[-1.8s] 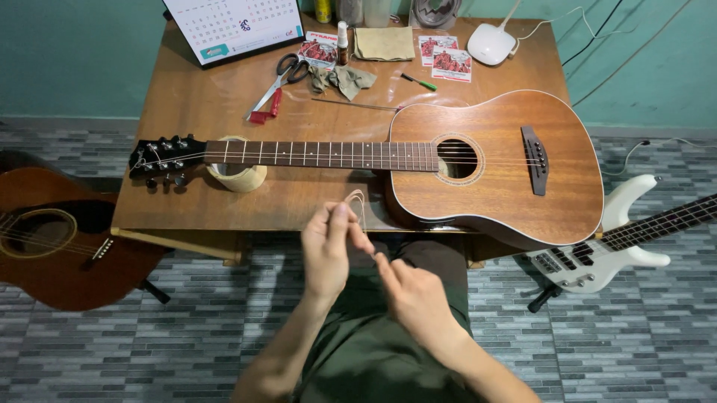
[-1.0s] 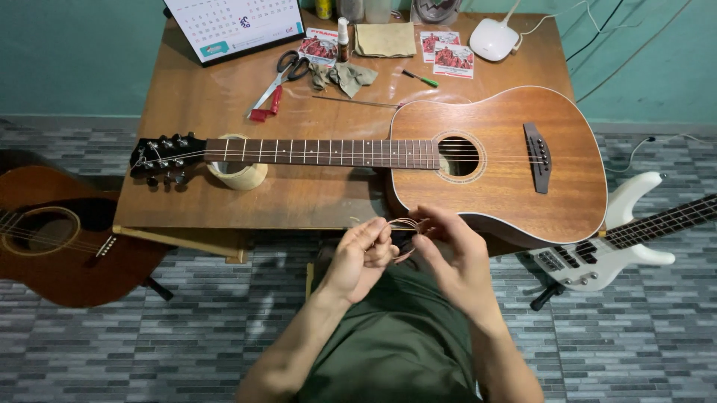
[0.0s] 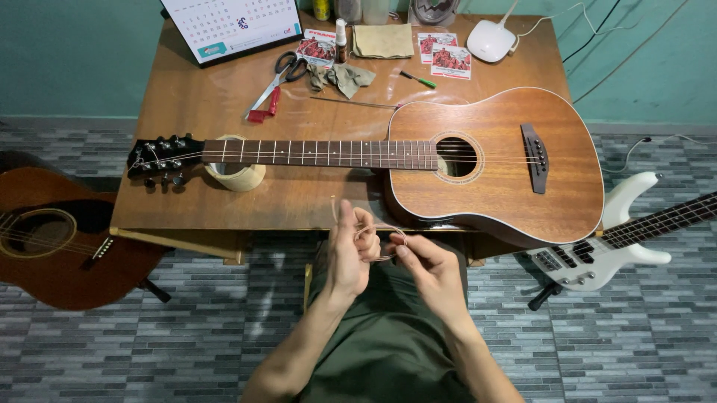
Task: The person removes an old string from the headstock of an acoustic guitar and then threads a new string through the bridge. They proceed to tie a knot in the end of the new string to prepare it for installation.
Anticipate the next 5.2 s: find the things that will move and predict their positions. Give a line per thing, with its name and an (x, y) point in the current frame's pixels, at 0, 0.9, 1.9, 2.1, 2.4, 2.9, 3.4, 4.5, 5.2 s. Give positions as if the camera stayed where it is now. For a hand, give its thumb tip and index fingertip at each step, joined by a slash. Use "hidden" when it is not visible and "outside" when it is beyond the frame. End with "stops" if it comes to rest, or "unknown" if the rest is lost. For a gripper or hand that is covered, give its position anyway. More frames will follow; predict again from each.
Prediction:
coiled bronze guitar string: (383, 242) (392, 250) (398, 252) (400, 252) (418, 257) (417, 249) (397, 231) (399, 228) (403, 240)
left hand: (331, 203)/(371, 229) (375, 212)/(406, 240) (395, 214)/(402, 224) (399, 210)/(408, 233) (410, 227)/(419, 240) (407, 229)/(407, 249) (365, 205)/(366, 233) (362, 213)/(380, 238) (389, 223)/(382, 253)
right hand: (399, 248)/(392, 231) (401, 243)/(394, 221) (404, 266)/(399, 234) (403, 265)/(401, 236) (433, 233)/(427, 239) (441, 221)/(433, 224) (414, 253)/(406, 246) (421, 236)/(418, 222) (408, 223)/(404, 210)

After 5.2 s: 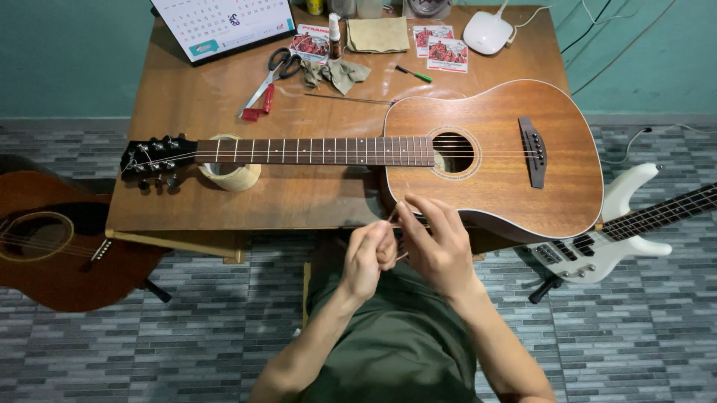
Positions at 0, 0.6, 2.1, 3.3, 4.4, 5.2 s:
coiled bronze guitar string: (398, 237) (393, 243) (400, 230) (401, 219) (420, 209) (405, 238)
left hand: (384, 220)/(378, 250) (376, 215)/(359, 243) (393, 221)/(381, 248) (384, 226)/(388, 218) (431, 249)/(423, 232) (389, 267)/(393, 261)
right hand: (402, 220)/(398, 207) (406, 251)/(418, 208) (413, 229)/(404, 209) (426, 228)/(413, 220) (440, 227)/(427, 223) (424, 262)/(408, 265)

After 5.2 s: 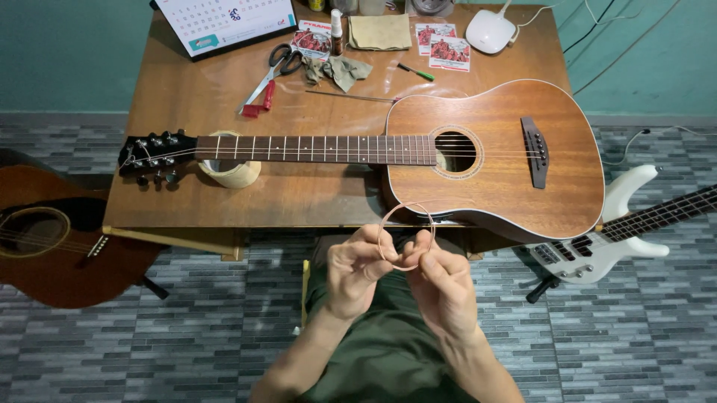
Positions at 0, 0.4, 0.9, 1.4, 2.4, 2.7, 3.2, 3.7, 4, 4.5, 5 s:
coiled bronze guitar string: (407, 235) (417, 240) (407, 228) (415, 239) (408, 241) (411, 243) (399, 241) (388, 226) (392, 227) (395, 234) (384, 224)
left hand: (390, 264)/(395, 259) (386, 243)/(397, 242) (375, 220)/(388, 228) (387, 228)/(399, 241) (388, 229)/(399, 238) (384, 228)/(394, 237) (378, 226)/(388, 233) (357, 218)/(369, 222) (365, 224)/(379, 230) (367, 223)/(377, 232) (352, 218)/(365, 223)
right hand: (425, 259)/(409, 263) (429, 257)/(419, 265) (425, 236)/(437, 222) (433, 209)/(448, 213) (414, 230)/(409, 223) (410, 243)/(412, 226) (414, 233)/(414, 228) (443, 233)/(452, 226) (401, 228)/(428, 211) (406, 238)/(405, 243) (406, 238)/(409, 221)

